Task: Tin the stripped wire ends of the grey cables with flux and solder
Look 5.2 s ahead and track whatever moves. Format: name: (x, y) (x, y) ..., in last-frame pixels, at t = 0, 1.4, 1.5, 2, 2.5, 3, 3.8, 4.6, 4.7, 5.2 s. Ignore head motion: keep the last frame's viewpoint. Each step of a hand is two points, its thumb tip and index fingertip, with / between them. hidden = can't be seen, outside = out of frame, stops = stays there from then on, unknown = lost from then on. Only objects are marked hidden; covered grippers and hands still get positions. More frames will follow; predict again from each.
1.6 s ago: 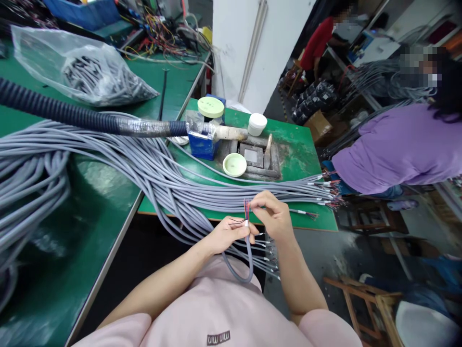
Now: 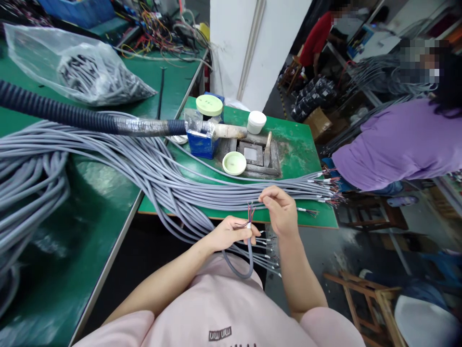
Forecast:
grey cable with stripped wire ends: (250, 256) (255, 256) (255, 255) (254, 253) (252, 240) (286, 191) (266, 161) (276, 153) (279, 150) (274, 154)
left hand: (256, 233)/(259, 237) (255, 233)/(258, 237) (255, 232)/(258, 236) (248, 223)/(255, 225) (234, 198)/(242, 204) (214, 189)/(220, 187) (192, 176)/(198, 177) stops
right hand: (263, 198)/(262, 199) (249, 210)/(250, 216) (250, 209)/(252, 216) (253, 198)/(252, 197) (244, 226)/(238, 216) (265, 172)/(256, 167) (240, 148)/(238, 153) (254, 138)/(251, 142) (262, 135)/(258, 139) (264, 135)/(262, 138)

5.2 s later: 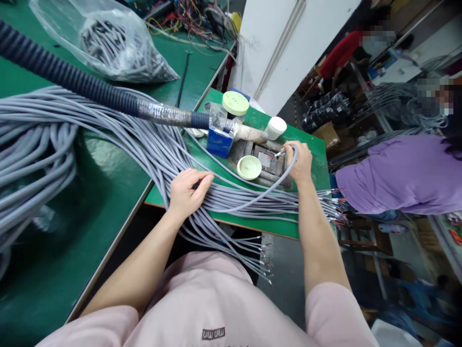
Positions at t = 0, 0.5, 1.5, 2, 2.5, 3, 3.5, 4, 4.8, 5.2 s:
grey cable with stripped wire ends: (292, 166) (284, 165) (258, 265) (256, 277) (259, 272) (255, 267) (268, 268) (264, 260) (284, 205) (282, 201)
left hand: (211, 177)/(215, 179) (212, 177)/(215, 179) (262, 214)/(260, 235) (268, 227)/(272, 238) (271, 233)/(265, 250) (258, 213)/(251, 210) (256, 221)/(253, 221) (257, 213)/(249, 214) (232, 191)/(232, 191) (231, 190)/(231, 191)
right hand: (286, 145)/(282, 148) (280, 145)/(277, 149) (254, 251)/(242, 244) (255, 262)/(239, 259) (260, 245)/(248, 252) (251, 238)/(242, 244) (262, 223)/(248, 233) (260, 211)/(256, 212) (276, 162)/(277, 169) (273, 161)/(272, 165)

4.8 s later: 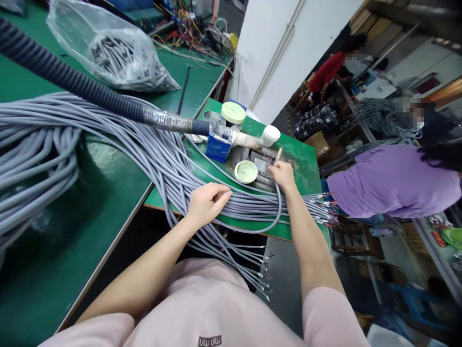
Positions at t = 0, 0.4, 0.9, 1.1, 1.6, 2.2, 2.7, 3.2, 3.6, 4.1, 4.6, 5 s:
grey cable with stripped wire ends: (279, 207) (278, 204) (277, 203) (277, 203) (286, 220) (282, 249) (284, 251) (286, 254) (286, 253) (304, 271) hidden hidden
left hand: (230, 193)/(230, 193) (230, 192)/(230, 193) (230, 192)/(230, 194) (230, 192)/(230, 193) (230, 192)/(230, 194) (230, 193)/(230, 194) (231, 194)/(230, 193) (231, 194)/(230, 194) (231, 194)/(230, 194) (231, 195)/(230, 194) (263, 228)/(264, 219) (265, 226)/(261, 225)
right hand: (271, 167)/(273, 173) (268, 166)/(268, 170) (268, 167)/(267, 170) (268, 167)/(268, 170) (274, 175)/(272, 177) (266, 207)/(266, 190) (272, 209)/(271, 188) (275, 210)/(276, 187) (277, 210)/(276, 187) (314, 234)/(316, 215) (291, 265)/(290, 258) (271, 239)/(259, 238)

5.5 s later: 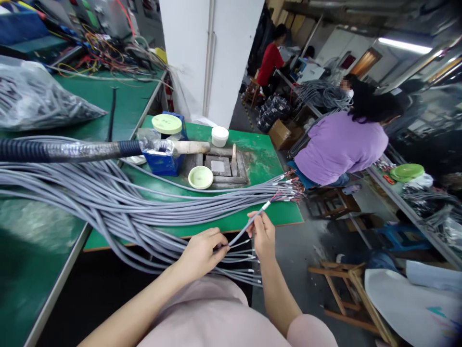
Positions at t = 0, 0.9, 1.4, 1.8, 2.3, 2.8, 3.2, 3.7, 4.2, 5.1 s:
grey cable with stripped wire ends: (240, 234) (226, 254) (221, 255) (218, 258) (223, 257) (229, 256) (230, 248) (236, 224) (224, 205) (227, 198)
left hand: (228, 246)/(226, 250) (225, 209)/(222, 211) (221, 209)/(222, 208) (224, 210)/(221, 210) (223, 221)/(223, 224) (234, 229)/(229, 234) (229, 226)/(225, 229) (193, 213)/(192, 216) (189, 210)/(190, 213) (189, 210)/(191, 214)
right hand: (258, 215)/(250, 216) (230, 233)/(225, 244) (224, 234)/(221, 243) (222, 235)/(220, 246) (227, 229)/(219, 227) (234, 226)/(228, 224) (232, 229)/(227, 229) (233, 194)/(233, 202) (205, 174)/(211, 181) (211, 167)/(215, 174)

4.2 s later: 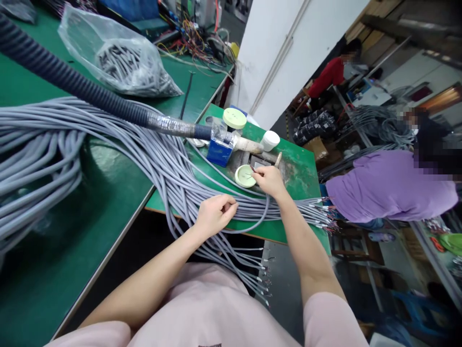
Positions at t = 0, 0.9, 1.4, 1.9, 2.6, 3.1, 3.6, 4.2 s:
grey cable with stripped wire ends: (266, 210) (270, 205) (270, 196) (268, 197) (270, 205) (266, 211) (273, 200) (269, 198)
right hand: (253, 174)/(256, 182) (260, 169)/(260, 176) (271, 168)/(270, 171) (269, 169)/(268, 171) (260, 170)/(262, 177) (247, 174)/(249, 179) (270, 166)/(271, 171) (269, 168)/(270, 170)

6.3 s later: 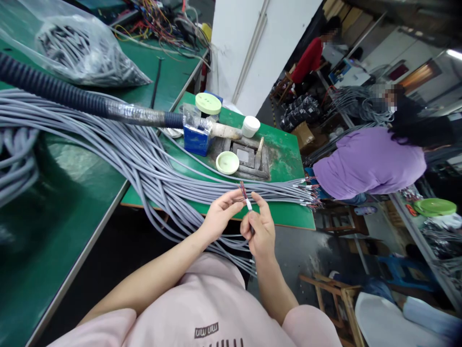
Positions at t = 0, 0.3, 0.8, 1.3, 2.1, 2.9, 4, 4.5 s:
grey cable with stripped wire ends: (251, 234) (246, 237) (244, 247) (240, 248) (239, 245) (239, 246) (234, 234) (233, 231)
left hand: (245, 204)/(247, 197) (247, 211)/(253, 217) (253, 229)/(252, 234) (249, 225)/(250, 228) (247, 223)/(249, 226) (250, 229)/(246, 226) (236, 211)/(238, 211) (232, 208)/(235, 209)
right hand: (249, 211)/(250, 196) (252, 212)/(247, 206) (248, 207)/(241, 216) (272, 194)/(265, 199) (249, 194)/(244, 200) (242, 199)/(243, 209) unknown

